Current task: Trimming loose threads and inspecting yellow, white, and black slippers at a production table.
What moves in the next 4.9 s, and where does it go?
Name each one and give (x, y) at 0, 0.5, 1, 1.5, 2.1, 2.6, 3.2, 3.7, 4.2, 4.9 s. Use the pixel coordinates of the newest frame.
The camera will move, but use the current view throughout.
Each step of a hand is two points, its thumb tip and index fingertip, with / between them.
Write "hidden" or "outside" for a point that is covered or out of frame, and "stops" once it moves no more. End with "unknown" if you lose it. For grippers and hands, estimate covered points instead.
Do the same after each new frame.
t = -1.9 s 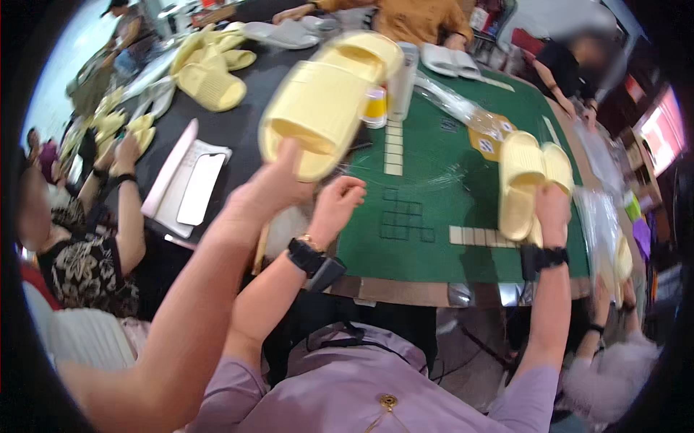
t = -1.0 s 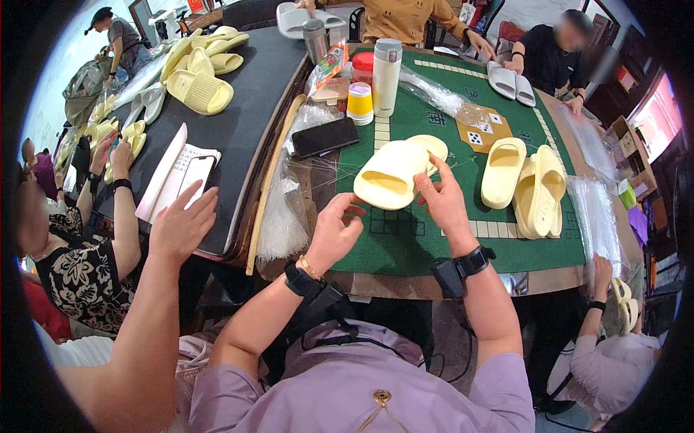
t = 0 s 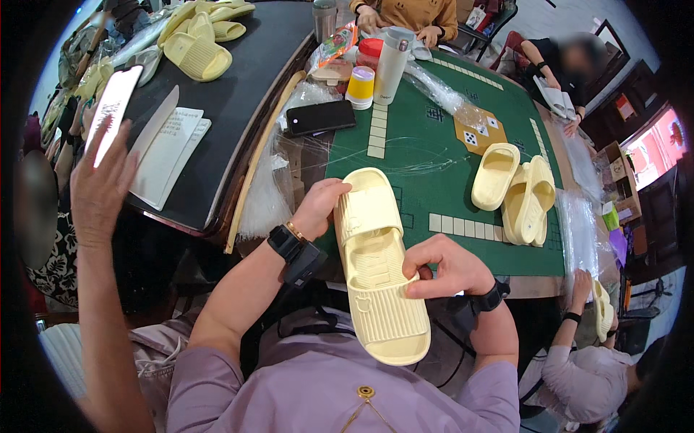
yellow slipper: (369, 211) (341, 228) (351, 236) (344, 232) stops
yellow slipper: (388, 303) (452, 214) (411, 242) (394, 238) stops
thin clear plastic fastener: hidden hidden hidden hidden hidden (394, 138) (418, 134) (380, 240) (364, 296) (360, 316)
left hand: (351, 184)/(356, 188) (320, 176)/(326, 178) (349, 207)/(331, 182) (352, 205)/(339, 179) (338, 219)/(330, 199) (334, 221)/(332, 203) (358, 205)/(359, 185) (378, 242)/(378, 233) (348, 298)/(344, 296) (344, 327)/(342, 324)
right hand: (406, 294)/(417, 282) (487, 219)/(478, 229) (430, 235)/(443, 209) (423, 166)/(428, 150) (403, 140)/(402, 140) (403, 144)/(403, 145) (430, 146)/(431, 139) (392, 260)/(389, 248) (373, 311)/(375, 306) (369, 332)/(372, 327)

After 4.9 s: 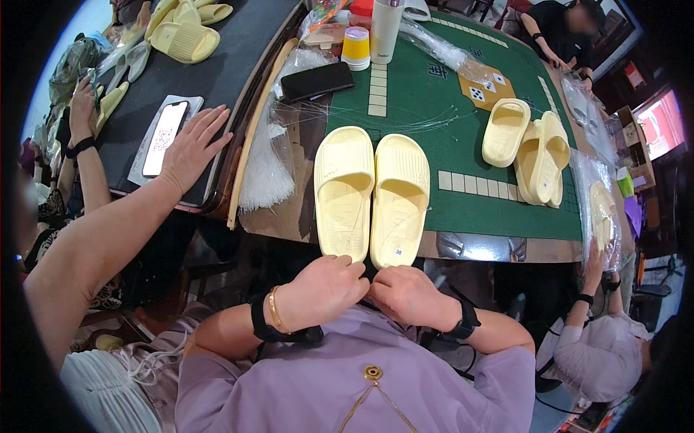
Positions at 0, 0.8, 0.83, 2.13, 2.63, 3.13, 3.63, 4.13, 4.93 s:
thin clear plastic fastener: (369, 284) (352, 268) (352, 266) (387, 193) (356, 134) (377, 129) (390, 144) (379, 137) (385, 143)
left hand: (351, 296)/(349, 293) (335, 276)/(333, 272) (334, 273)/(333, 269) (326, 136)/(313, 133) (342, 129)/(341, 128) (367, 135)/(370, 129) (370, 134)/(369, 134) (372, 144)/(369, 141) (374, 146)/(372, 142)
right hand: (379, 300)/(382, 295) (363, 286)/(367, 282) (364, 284)/(368, 279) (412, 203)/(413, 197) (389, 204)/(392, 188) (389, 205)/(390, 185) (408, 186)/(409, 171) (389, 142)/(386, 139) (395, 139)/(391, 143)

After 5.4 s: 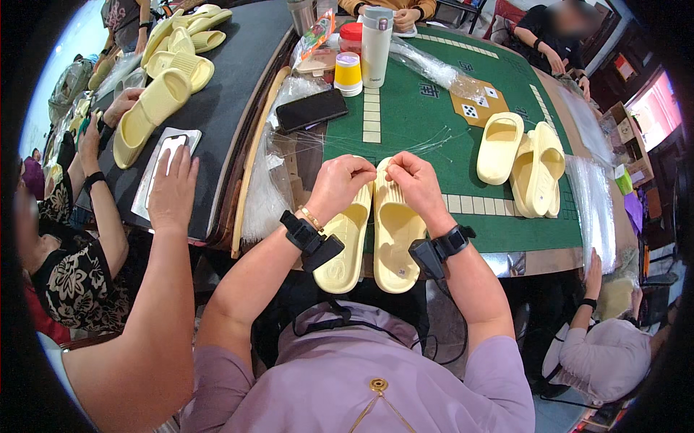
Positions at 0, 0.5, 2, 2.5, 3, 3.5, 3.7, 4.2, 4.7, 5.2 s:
yellow slipper: (344, 227) (344, 227) (344, 227) (344, 227) (344, 227) (347, 220) (354, 222) (473, 188) (527, 165) (531, 174)
yellow slipper: (398, 227) (398, 227) (398, 227) (398, 227) (398, 227) (398, 227) (411, 220) (518, 177) (557, 152) (573, 156)
left hand: (372, 176)/(370, 170) (372, 176)/(370, 171) (369, 181)/(369, 178) (374, 179)/(372, 169) (374, 182)/(370, 182) (338, 174)/(330, 161) (335, 187)/(330, 175) (349, 209)/(347, 197) (354, 218)/(352, 209) (314, 93)/(304, 88)
right hand: (391, 167)/(388, 172) (391, 167)/(388, 172) (380, 181)/(381, 187) (383, 170)/(383, 172) (387, 169)/(390, 174) (386, 223)/(398, 222) (362, 227)/(385, 225) (486, 176)/(489, 180) (544, 165)/(551, 163) (464, 219)/(464, 214)

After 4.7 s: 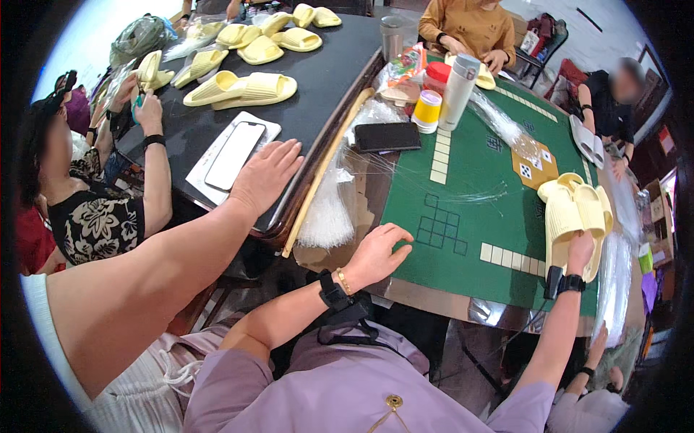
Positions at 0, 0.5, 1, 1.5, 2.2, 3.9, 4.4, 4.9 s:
yellow slipper: (562, 229) (571, 241) (571, 241) (571, 241) (571, 241) hidden hidden hidden
yellow slipper: (590, 222) (606, 233) (606, 233) (606, 233) (606, 233) hidden hidden hidden
yellow slipper: (266, 89) (266, 89) (263, 92) (284, 61) (460, 301) (411, 253) (400, 258) (402, 259)
yellow slipper: (215, 90) (215, 90) (208, 92) (219, 69) (486, 217) (456, 258) (449, 263) (449, 263)
left hand: (405, 247)/(405, 239) (392, 122)/(383, 114) (272, 84)/(249, 80) (297, 70)/(263, 51) (427, 320)/(473, 285) (411, 232)/(398, 201) (402, 245)/(406, 217) (403, 245)/(406, 217)
right hand: (575, 231)/(581, 230) (497, 269)/(497, 264) (491, 271)/(491, 269) (491, 268)/(491, 266) (502, 255)/(502, 230) (475, 261)/(481, 247) (486, 207)/(485, 199) (478, 190)/(478, 189)

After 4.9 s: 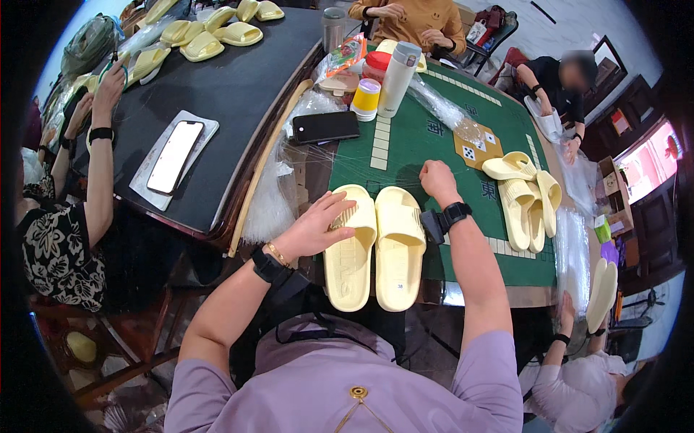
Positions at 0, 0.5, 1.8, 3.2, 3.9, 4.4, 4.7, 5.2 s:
thin clear plastic fastener: (418, 171) (417, 196) (374, 246) (385, 182) (387, 192) (386, 194) (383, 194) (381, 199)
left hand: (351, 233)/(351, 205) (367, 196)/(369, 172) (352, 261)/(344, 262) (366, 184)/(366, 179) (378, 196)/(376, 192) (379, 196)/(376, 195) stops
right hand: (424, 174)/(424, 174) (435, 204)/(436, 200) (400, 258)/(393, 247) (407, 184)/(405, 177) (395, 193)/(394, 192) (393, 194)/(392, 193) (390, 196)/(389, 195) (384, 203)/(386, 201)

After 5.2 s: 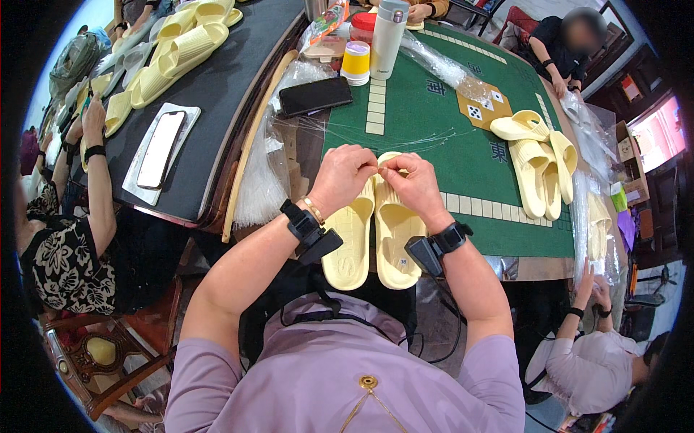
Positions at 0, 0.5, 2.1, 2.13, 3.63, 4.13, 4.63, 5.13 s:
yellow slipper: (348, 225) (348, 225) (343, 221) (344, 221) (518, 133) stops
yellow slipper: (399, 222) (399, 222) (394, 221) (394, 221) (537, 185) stops
yellow slipper: (198, 44) (198, 44) (198, 44) (198, 44) (372, 262) (401, 216) (337, 205) (343, 222)
yellow slipper: (153, 82) (153, 82) (153, 82) (153, 82) (405, 166) (474, 181) (468, 228) (396, 230)
left hand: (372, 168)/(370, 168) (373, 169)/(370, 170) (289, 100)/(286, 91) (274, 91)/(269, 82) (365, 266)/(392, 218) (361, 239)/(355, 193) (273, 172)/(284, 154) (342, 168)/(336, 140)
right hand: (383, 171)/(385, 170) (383, 171)/(384, 168) (381, 231)/(399, 232) (379, 230)/(398, 232) (450, 159)/(428, 159) (494, 176)/(483, 169) (498, 185)/(490, 182) (418, 169)/(421, 166)

